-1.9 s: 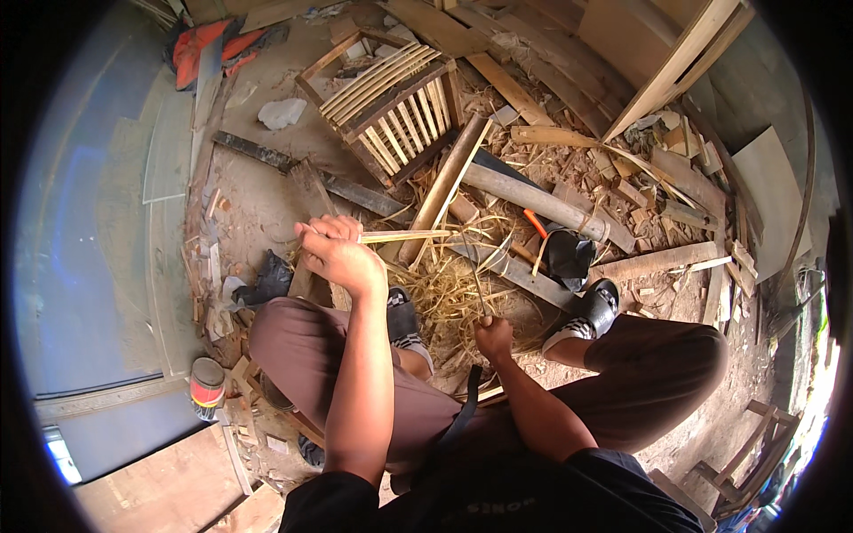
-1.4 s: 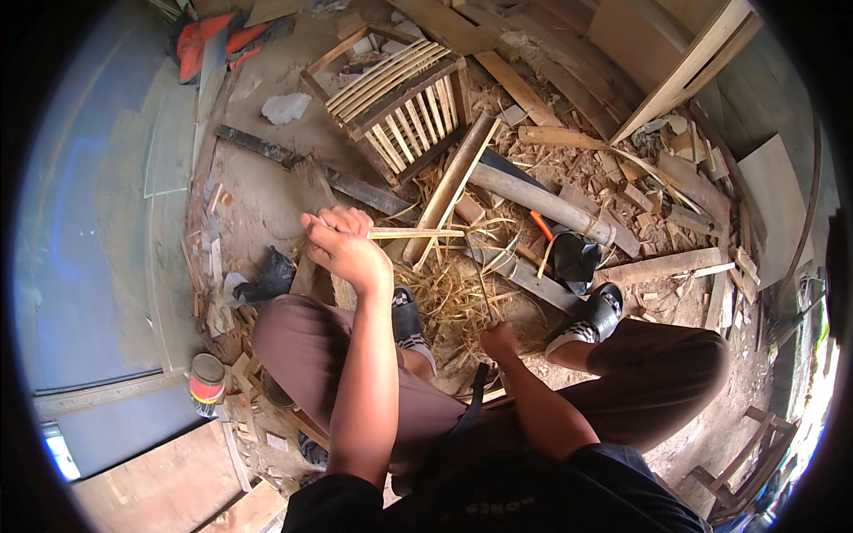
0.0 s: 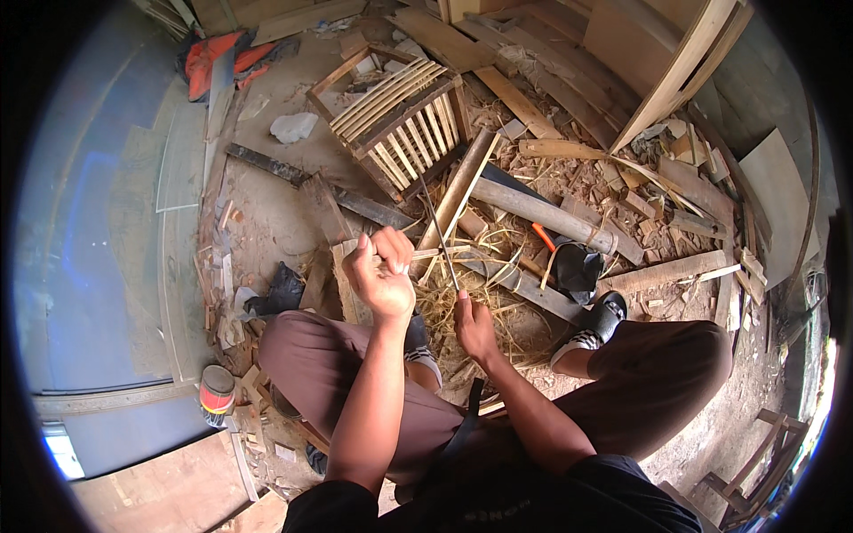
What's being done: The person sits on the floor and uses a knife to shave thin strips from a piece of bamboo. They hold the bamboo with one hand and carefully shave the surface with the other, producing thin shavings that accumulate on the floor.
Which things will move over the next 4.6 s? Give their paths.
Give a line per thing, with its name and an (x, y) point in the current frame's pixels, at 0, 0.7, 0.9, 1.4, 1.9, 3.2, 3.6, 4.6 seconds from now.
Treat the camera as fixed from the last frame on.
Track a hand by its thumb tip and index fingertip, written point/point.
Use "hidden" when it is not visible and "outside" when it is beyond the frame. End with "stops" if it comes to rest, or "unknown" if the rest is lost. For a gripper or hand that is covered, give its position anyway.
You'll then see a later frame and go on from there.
thin bamboo strip: (424, 253) (431, 258) (427, 257) (435, 254) (432, 253) (438, 226) (431, 216) (422, 218)
long-bladed knife: (441, 240) (426, 244) (433, 242) (413, 238) (417, 240) (434, 230) (415, 222) (452, 251)
left hand: (359, 236)/(388, 271) (373, 256)/(394, 293) (367, 253)/(390, 289) (369, 244)/(395, 283) (368, 242)/(392, 280) (359, 217)/(389, 257) (344, 200)/(369, 243) (334, 198)/(363, 239)
right hand: (460, 293)/(457, 319) (449, 295)/(448, 317) (451, 294)/(451, 318) (445, 297)/(449, 322) (450, 294)/(450, 315) (450, 281)/(447, 305) (447, 275)/(443, 296) (458, 289)/(460, 306)

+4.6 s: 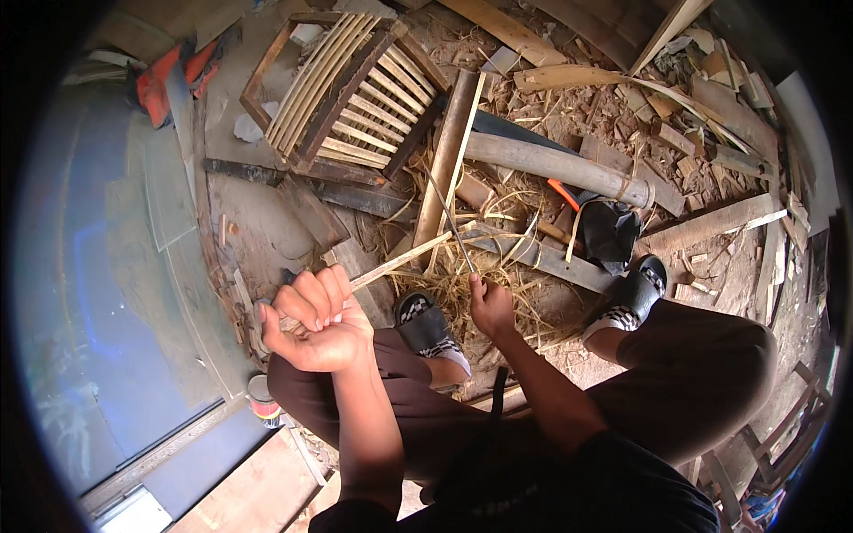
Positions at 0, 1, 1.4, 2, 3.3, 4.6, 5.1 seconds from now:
thin bamboo strip: (376, 273) (388, 285) (409, 335) (392, 320) (389, 322) (381, 310) (396, 330)
long-bladed knife: (454, 231) (476, 244) (462, 260) (416, 249) (413, 271) (489, 274) (463, 280)
left hand: (255, 305)/(310, 329) (275, 309)/(326, 333) (340, 353)/(358, 374) (322, 351)/(339, 367) (316, 347)/(334, 366) (289, 322)/(317, 346) (346, 366)/(344, 365)
right hand: (468, 278)/(475, 291) (480, 280)/(481, 303) (465, 308)/(473, 304) (452, 311)/(457, 314) (462, 316)/(463, 317) (488, 316)/(490, 320) (467, 323)/(468, 325)

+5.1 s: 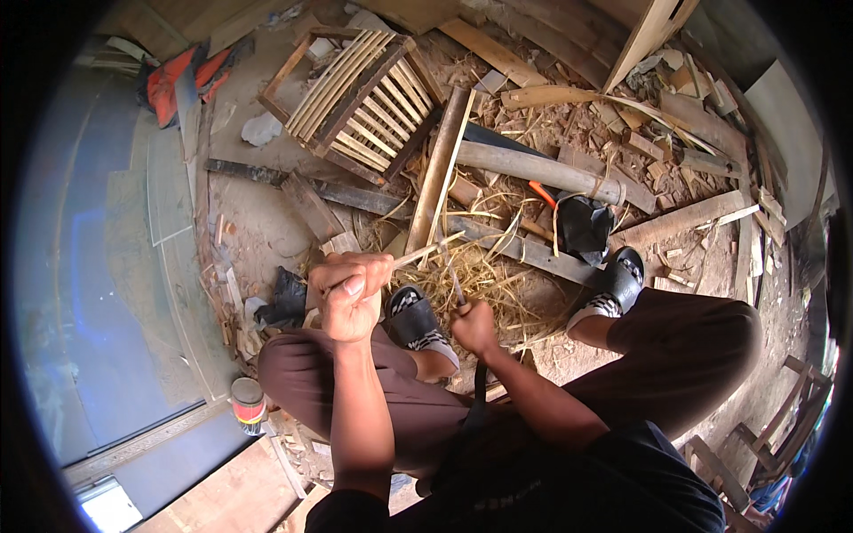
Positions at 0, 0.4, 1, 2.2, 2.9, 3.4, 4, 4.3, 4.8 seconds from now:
thin bamboo strip: (401, 261) (405, 259) (392, 251) (384, 252) (373, 275) (367, 277) (367, 286) (363, 288) hidden
long-bladed knife: (452, 270) (417, 244) (446, 261) (477, 282) (389, 254) (386, 244) (409, 241) (417, 228) (430, 226)
left hand: (356, 285)/(349, 301) (366, 287)/(355, 297) (326, 271)/(325, 292) (304, 252)/(318, 282) (280, 294)/(330, 305) (250, 284)/(301, 291) (279, 269)/(324, 306) (283, 264)/(331, 305) (283, 255)/(335, 297)
right hand: (455, 310)/(456, 314) (446, 308)/(450, 307) (456, 315)/(460, 317) (473, 312)/(480, 315) (428, 311)/(437, 314) (430, 305)/(440, 320) (439, 297)/(449, 317) (446, 294)/(458, 315) (461, 283)/(472, 311)

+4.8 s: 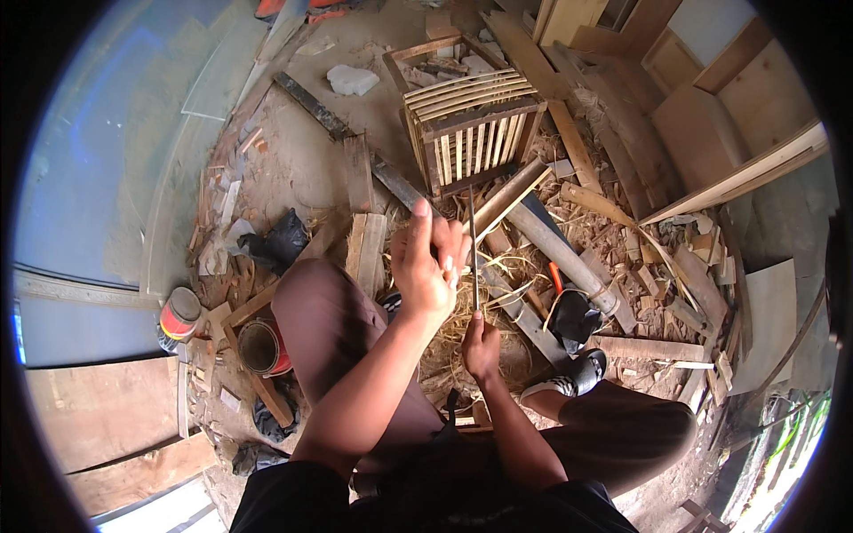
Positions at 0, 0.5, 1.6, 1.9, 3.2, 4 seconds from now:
long-bladed knife: (473, 251) (473, 257) (474, 250) (465, 244) (454, 247) (468, 312)
left hand: (412, 198)/(430, 261) (413, 199)/(433, 261) (405, 198)/(426, 257) (418, 207)/(432, 269) (423, 201)/(428, 266) (399, 194)/(406, 257)
right hand: (475, 310)/(468, 339) (475, 311)/(471, 337) (465, 302)/(463, 316) (452, 314)/(456, 323) (447, 312)/(452, 317) (460, 344)/(460, 346)

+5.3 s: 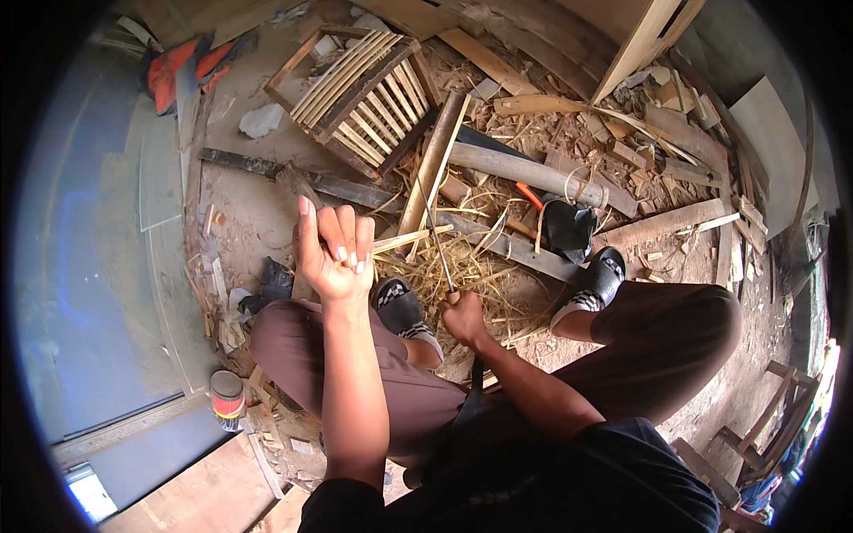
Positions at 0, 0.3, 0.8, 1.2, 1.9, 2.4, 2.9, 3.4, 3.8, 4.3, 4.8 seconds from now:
thin bamboo strip: (392, 243) (383, 240) (391, 244) (392, 246) (384, 235) (376, 220) (369, 208) (375, 209) (408, 235) (412, 241) (409, 233)
long-bladed knife: (437, 240) (472, 271) (369, 215) (438, 241) (405, 211) (444, 239) (451, 240) (451, 230) (483, 225) (472, 234) (479, 227)
left hand: (292, 206)/(328, 257) (264, 217)/(306, 257) (275, 227)/(313, 270) (290, 222)/(326, 270) (276, 218)/(312, 262) (253, 206)/(287, 246) (245, 184)/(273, 223) (254, 182)/(281, 225) (288, 197)/(319, 249) (306, 202)/(336, 254) (304, 196)/(335, 245)
right hand: (448, 302)/(451, 306) (469, 305)/(472, 311) (411, 281)/(420, 297) (447, 274)/(447, 298) (422, 258)/(421, 279) (449, 263)/(451, 288) (455, 261)/(454, 282) (462, 265)/(463, 290) (486, 266)/(480, 279) (480, 272)/(476, 284) (489, 266)/(487, 282)

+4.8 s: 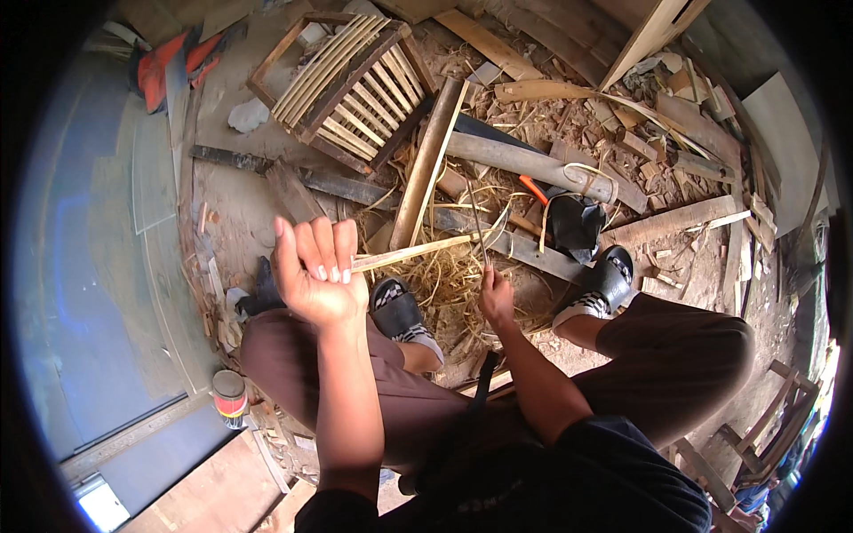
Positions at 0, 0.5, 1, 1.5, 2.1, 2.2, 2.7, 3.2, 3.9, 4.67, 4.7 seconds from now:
thin bamboo strip: (393, 256) (400, 260) (418, 266) (440, 269) (451, 266) (453, 267) (440, 269) (436, 268) (453, 281) (437, 287) (437, 291)
long-bladed knife: (477, 223) (476, 227) (475, 211) (479, 202) (489, 240) (492, 247) (492, 247) (429, 219) (435, 207) (410, 233) (409, 235)
left hand: (272, 222)/(311, 275) (276, 232)/(315, 286) (301, 239)/(344, 294) (338, 242)/(377, 295) (342, 231)/(382, 287) (345, 229)/(381, 284) (319, 232)/(362, 289) (317, 246)/(348, 304) (384, 270)/(385, 323) (346, 269)/(358, 314) (356, 274)/(366, 319)
right hand: (488, 264)/(486, 280) (486, 263)/(483, 272) (485, 261)/(484, 266) (490, 261)/(490, 274) (494, 274)/(490, 281) (500, 274)/(498, 280) (494, 273)/(492, 276) (457, 283)/(462, 290) (468, 280)/(468, 291) (450, 305)/(454, 312) (450, 307)/(454, 314)

